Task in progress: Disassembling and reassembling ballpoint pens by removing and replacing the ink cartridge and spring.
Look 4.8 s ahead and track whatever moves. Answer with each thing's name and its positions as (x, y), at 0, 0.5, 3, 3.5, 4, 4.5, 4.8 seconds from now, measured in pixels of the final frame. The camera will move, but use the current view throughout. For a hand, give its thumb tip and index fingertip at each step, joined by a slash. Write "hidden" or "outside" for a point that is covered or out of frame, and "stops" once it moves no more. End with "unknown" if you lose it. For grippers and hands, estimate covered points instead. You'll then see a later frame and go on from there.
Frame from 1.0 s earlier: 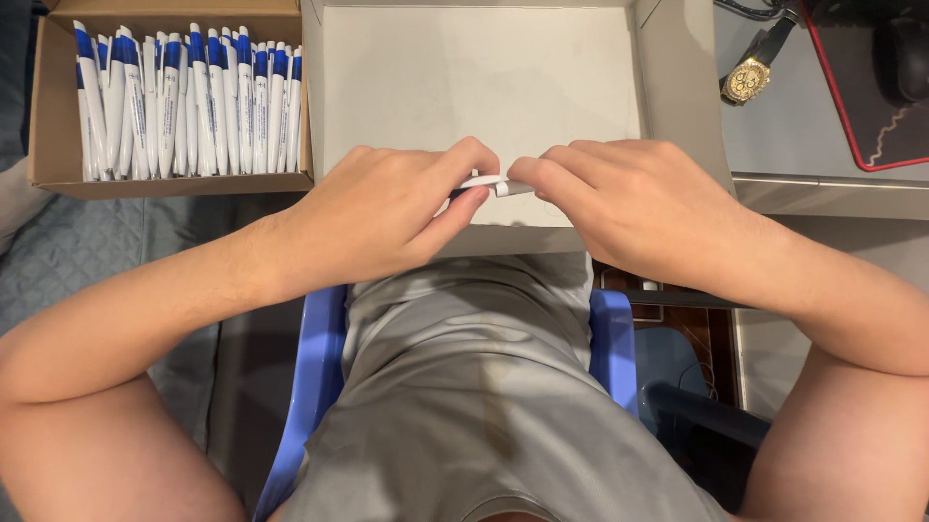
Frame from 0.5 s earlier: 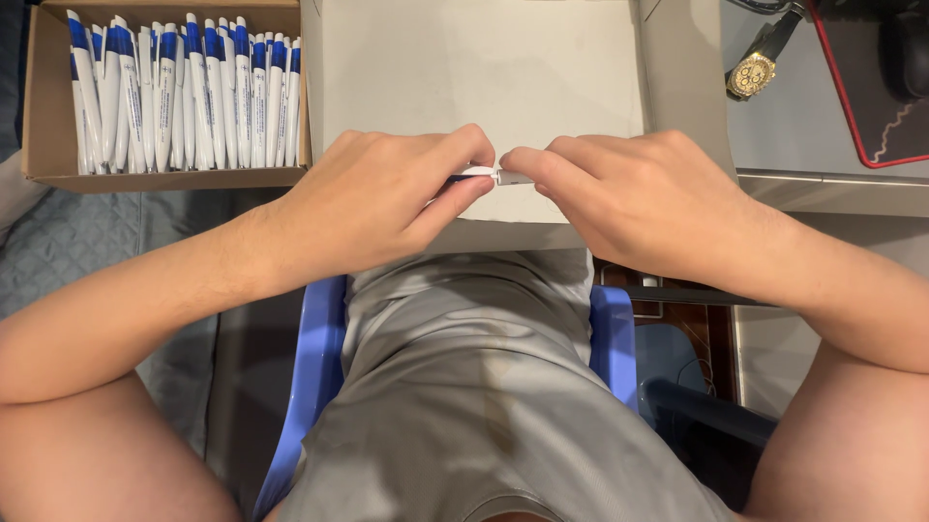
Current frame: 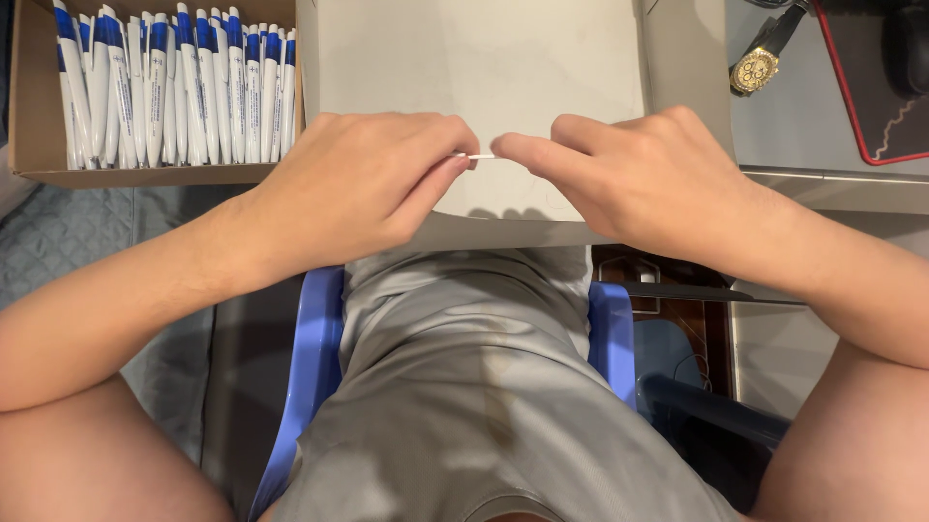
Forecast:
white pen barrel: hidden hidden hidden (479, 43) (496, 45) (537, 115) (545, 146)
blue pen top with white clip: (456, 157) hidden hidden hidden hidden (478, 146) (494, 178)
left hand: (457, 158)/(458, 166) (408, 160)/(402, 173) (354, 172)/(350, 182) (393, 142)/(373, 152) (418, 105)/(395, 115) (495, 160)/(481, 129) (501, 175)/(470, 169)
right hand: (566, 157)/(513, 144) (546, 151)/(549, 144) unknown

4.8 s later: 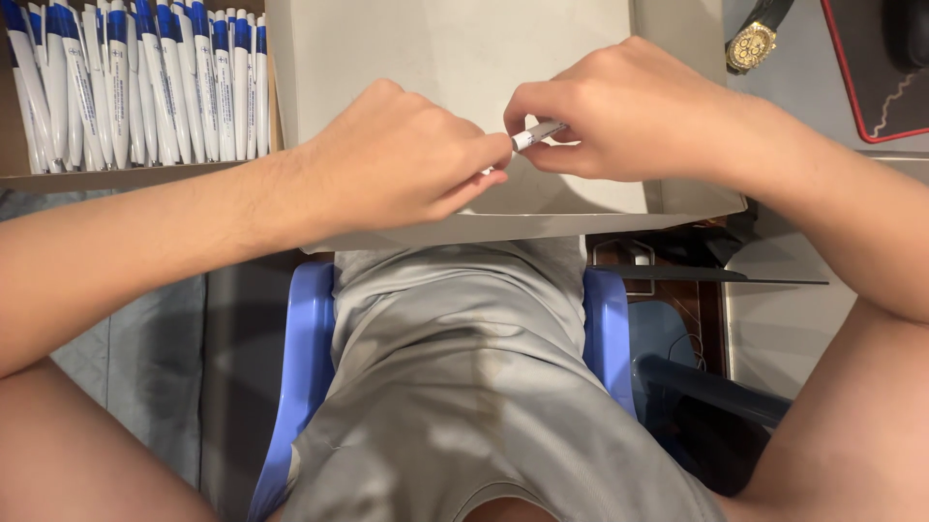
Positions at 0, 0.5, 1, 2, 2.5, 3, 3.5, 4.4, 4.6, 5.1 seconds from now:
white pen barrel: (539, 133) (541, 150) (542, 115) (588, 192) (578, 204) hidden hidden hidden hidden hidden
blue pen top with white clip: (486, 170) (490, 169) (457, 169) (401, 143) (394, 136) (395, 135) (396, 137) (453, 134) (465, 135) (471, 90)
thin white ink cartridge: hidden hidden (481, 174) (433, 159) (423, 152) (424, 153) (424, 154) hidden hidden hidden
left hand: (493, 167)/(461, 161) (500, 172)/(466, 157) (467, 166)/(443, 166) (419, 154)/(410, 161) (405, 144)/(394, 153) (410, 144)/(395, 152) (410, 146)/(395, 151) (481, 129)/(482, 128) (486, 134)/(481, 131) (443, 107)/(476, 76)
right hand: (547, 145)/(523, 131) (547, 165)/(526, 150) (548, 117)/(554, 123) (577, 194)/(584, 188) (588, 203)/(589, 206) (604, 207)/(597, 221) (613, 207)/(612, 228) (496, 144)/(469, 119) (497, 152)/(478, 136) (517, 121)/(479, 120)

